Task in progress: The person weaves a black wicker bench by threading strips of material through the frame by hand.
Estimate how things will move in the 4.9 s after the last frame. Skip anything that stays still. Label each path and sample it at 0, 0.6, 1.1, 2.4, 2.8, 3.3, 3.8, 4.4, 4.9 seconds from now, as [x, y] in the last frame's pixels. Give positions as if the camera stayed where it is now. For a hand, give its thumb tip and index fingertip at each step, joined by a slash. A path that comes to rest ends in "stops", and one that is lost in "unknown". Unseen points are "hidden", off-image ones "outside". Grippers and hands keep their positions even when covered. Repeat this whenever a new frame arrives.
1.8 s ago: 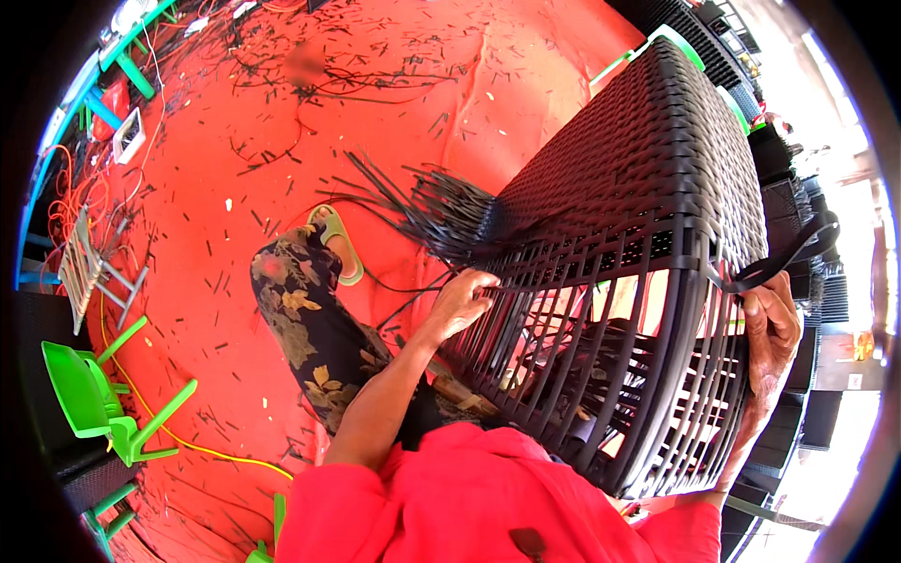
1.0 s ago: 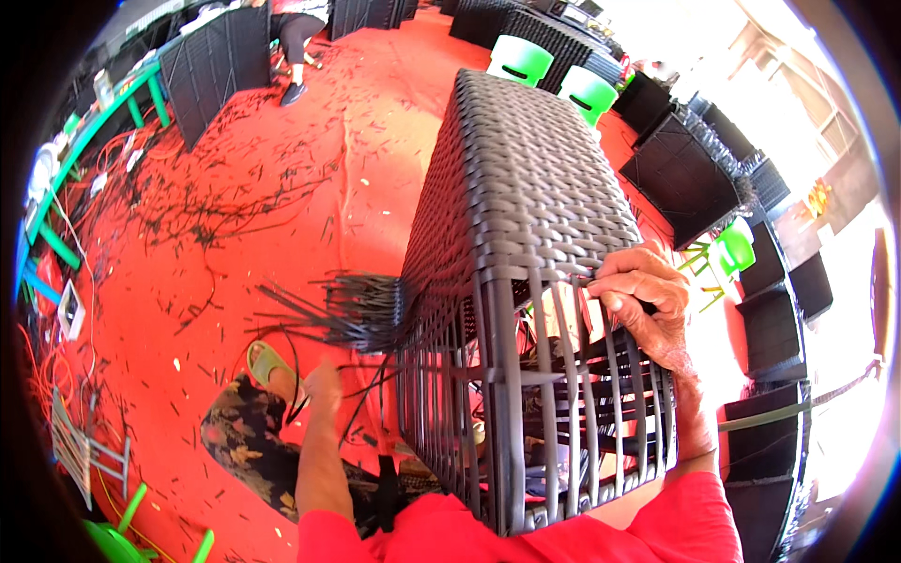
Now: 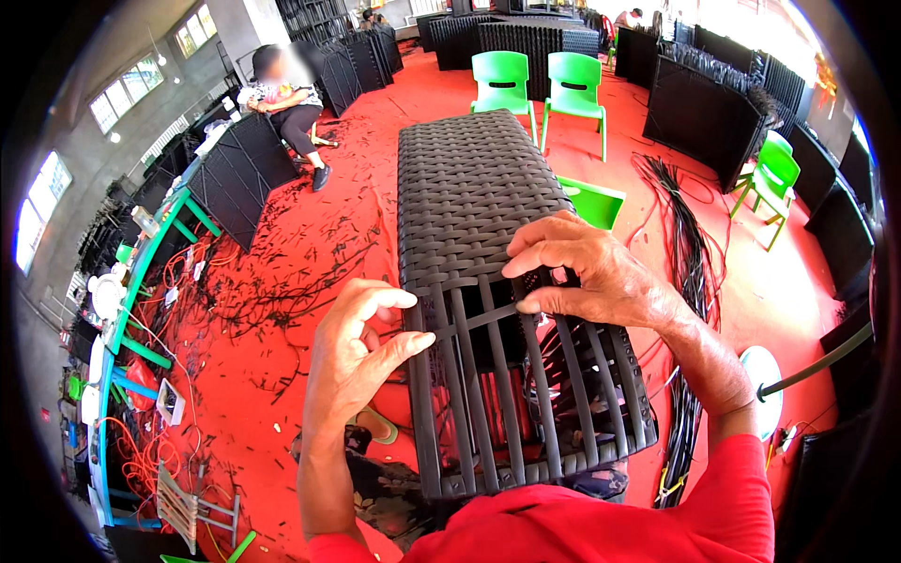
black wicker bench frame: [507, 281] [502, 280] [494, 280] [502, 302] [476, 309] [507, 297] [500, 299] [497, 302] [528, 285]
black wicker strip: [476, 322] [472, 282] [473, 281] [498, 329] [482, 323] [469, 332] [491, 340] [485, 332] [514, 271]
left hand: [427, 335]/[407, 303] [424, 303]/[411, 281] [382, 354]/[403, 325] [460, 371]/[448, 352] [441, 354]/[432, 337] [444, 357]/[450, 361] [463, 361]/[473, 357] [461, 348]/[455, 338] [445, 346]/[439, 332]
right hand: [530, 301]/[519, 267] [530, 263]/[519, 241] [534, 249]/[530, 238] [570, 223]/[565, 222] [574, 226]/[568, 226] [574, 218]/[568, 218] [579, 214]/[574, 213] [575, 219]/[567, 220] [631, 212]/[615, 201]

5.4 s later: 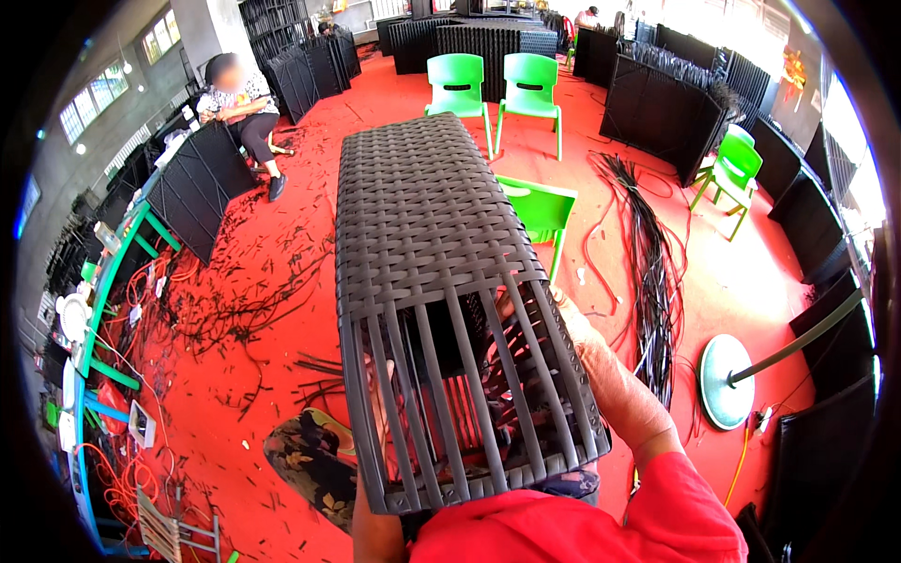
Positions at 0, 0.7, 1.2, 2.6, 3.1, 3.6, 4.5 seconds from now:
black wicker strip: hidden [536, 294] [567, 218] [430, 235] [508, 198] [529, 233] [548, 228]
left hand: [394, 375]/[394, 365] [299, 355]/[297, 346] [564, 261]/[558, 254] [353, 112]/[366, 147] [443, 102]/[454, 113] [618, 259]/[609, 229] [585, 236]/[569, 226]
right hand: [517, 315]/[509, 306] [546, 282]/[554, 302] [611, 207]/[588, 239] [718, 446]/[716, 444] [752, 309]/[754, 297] [607, 281]/[597, 260] [589, 260]/[568, 258]

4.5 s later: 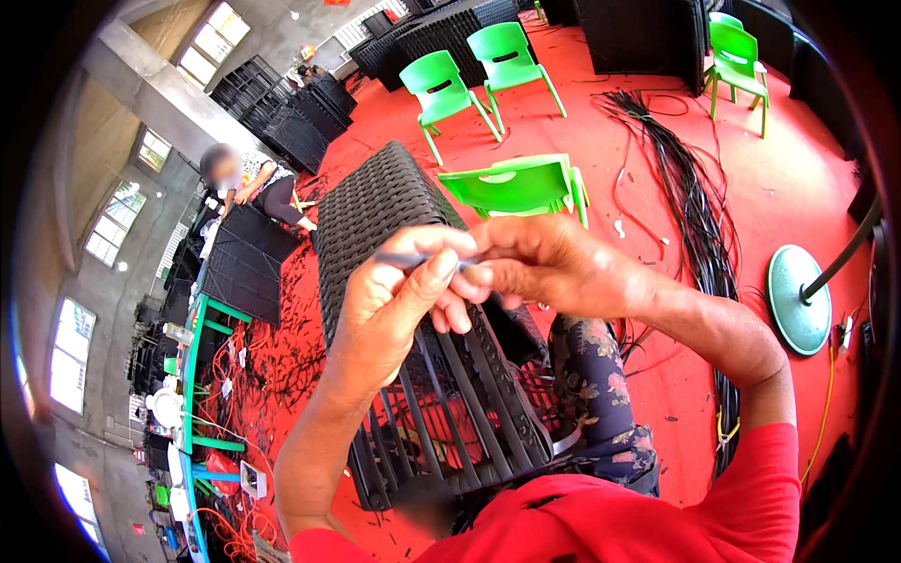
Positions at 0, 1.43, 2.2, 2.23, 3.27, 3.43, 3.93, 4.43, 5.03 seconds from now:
black wicker bench frame: [422, 331] [416, 322] [402, 331] [402, 331] [393, 339] [382, 349] [382, 349] [403, 334] [398, 343]
black wicker strip: [422, 262] [476, 302] [408, 326] [410, 325] [428, 317] [427, 326] [367, 355] [392, 343] [338, 380]
left hand: [447, 260]/[455, 244] [452, 330]/[445, 309] [380, 336]/[385, 334] [391, 344]/[395, 338] [435, 352]/[433, 327] [408, 339]/[411, 331] [345, 358]/[356, 360] [391, 367]/[388, 345] [314, 383]/[328, 379]
right hand: [480, 272]/[471, 273] [492, 298]/[511, 308] [429, 319]/[449, 313] [431, 316]/[458, 313] [444, 316]/[470, 307] [445, 316]/[464, 303] [385, 357]/[406, 351] [410, 344]/[437, 337] [358, 375]/[375, 375]

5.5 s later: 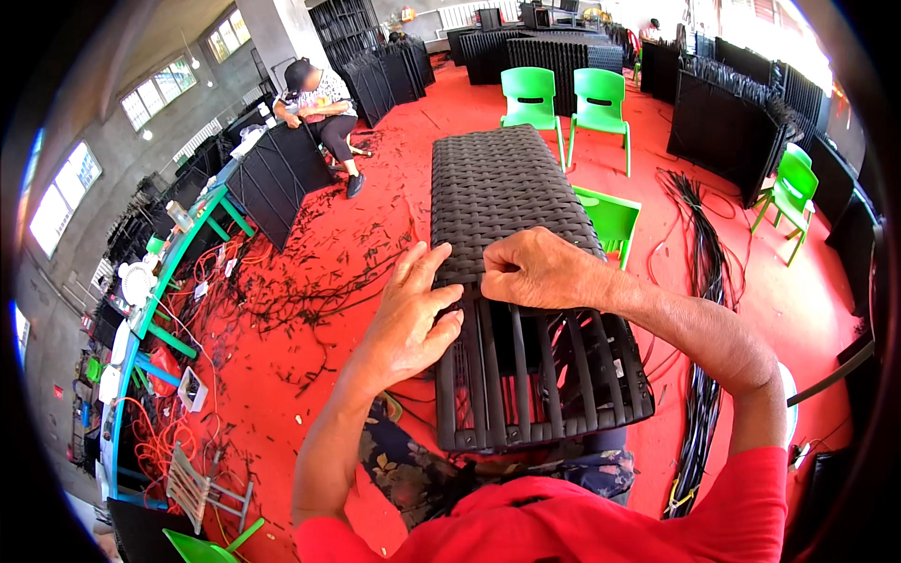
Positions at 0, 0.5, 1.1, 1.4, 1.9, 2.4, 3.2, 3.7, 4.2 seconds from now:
black wicker bench frame: [521, 281] [519, 284] [528, 287] [526, 285] [520, 288] [522, 278] [543, 280] stops
black wicker strip: [474, 289] [484, 289] [479, 287] [475, 289] [467, 287] [534, 310] [443, 298] [438, 292] [408, 314]
left hand: [455, 319]/[458, 293] [457, 321]/[463, 293] [455, 315]/[457, 298] [455, 308]/[457, 299] [457, 303]/[451, 301] [455, 298]/[452, 302] [395, 278]/[405, 285] [392, 305]/[400, 314] [393, 321]/[404, 328]
right hand: [494, 280]/[517, 286] [496, 272]/[519, 281] [484, 274]/[504, 285] [480, 273]/[499, 281] [482, 275]/[490, 272] [550, 403]/[552, 388] [477, 285]/[483, 276] [524, 299]/[527, 283] [408, 304]/[404, 295]

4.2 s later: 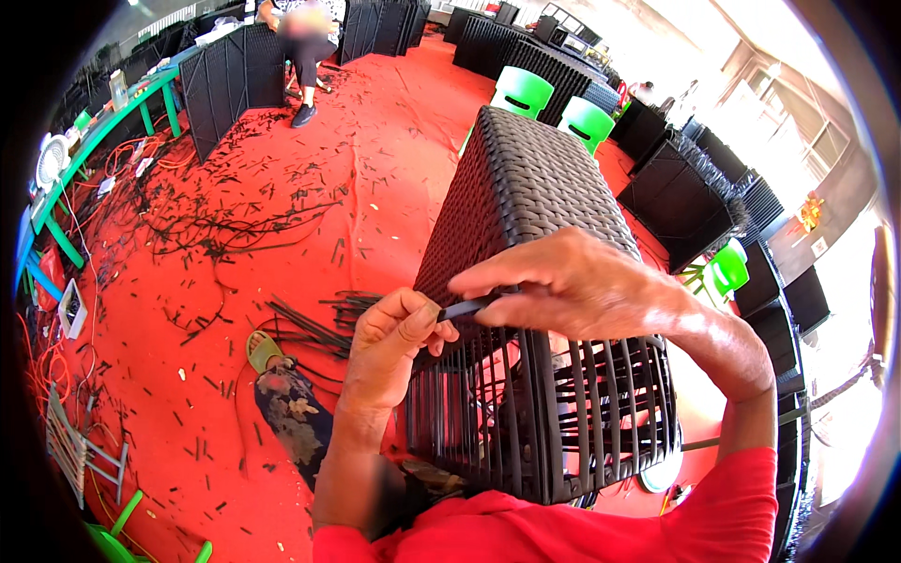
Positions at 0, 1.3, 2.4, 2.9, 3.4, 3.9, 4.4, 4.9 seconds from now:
black wicker strip: [462, 308] [521, 318] [461, 341] [496, 340] [519, 306] [539, 312] [516, 327] [478, 349]
left hand: [419, 307]/[429, 320] [504, 321]/[507, 330] [442, 333]/[448, 351] [490, 351]/[516, 347] [437, 347]/[440, 361] [433, 355]/[434, 369] [420, 364]/[423, 374] [444, 368]/[444, 382]
right hand: [497, 301]/[478, 284] [549, 302]/[543, 303] [494, 344]/[485, 330] [499, 326]/[506, 324] [656, 264]/[653, 233] [593, 426]/[584, 410] [599, 438]/[589, 427] [637, 316]/[628, 308]

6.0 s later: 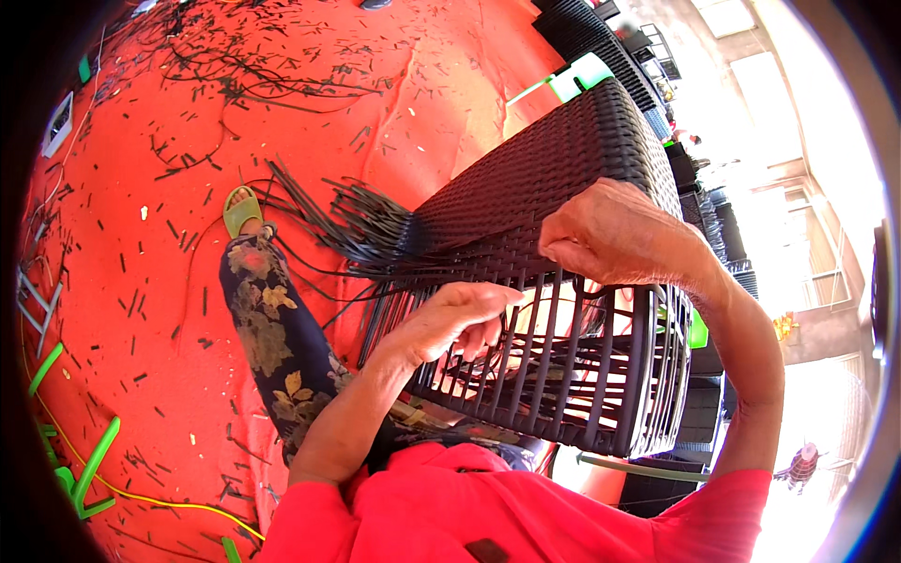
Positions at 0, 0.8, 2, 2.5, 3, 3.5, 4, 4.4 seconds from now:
black wicker strip: [542, 281] [493, 273] [479, 287] [487, 288] [476, 287] [483, 282] [444, 275] [474, 287]
left hand: [499, 291]/[520, 300] [477, 272]/[474, 288] [463, 282]/[457, 293] [468, 281]/[481, 291] [466, 281]/[462, 291] [474, 289]/[470, 296] [431, 263]/[430, 271] [465, 291]/[472, 302]
right hand: [561, 252]/[564, 252] [524, 254]/[521, 249] [512, 258]/[514, 261] [503, 282]/[508, 282] [490, 280]/[493, 277] [479, 237]/[470, 237] [464, 279]/[469, 285] [484, 284]/[490, 286]

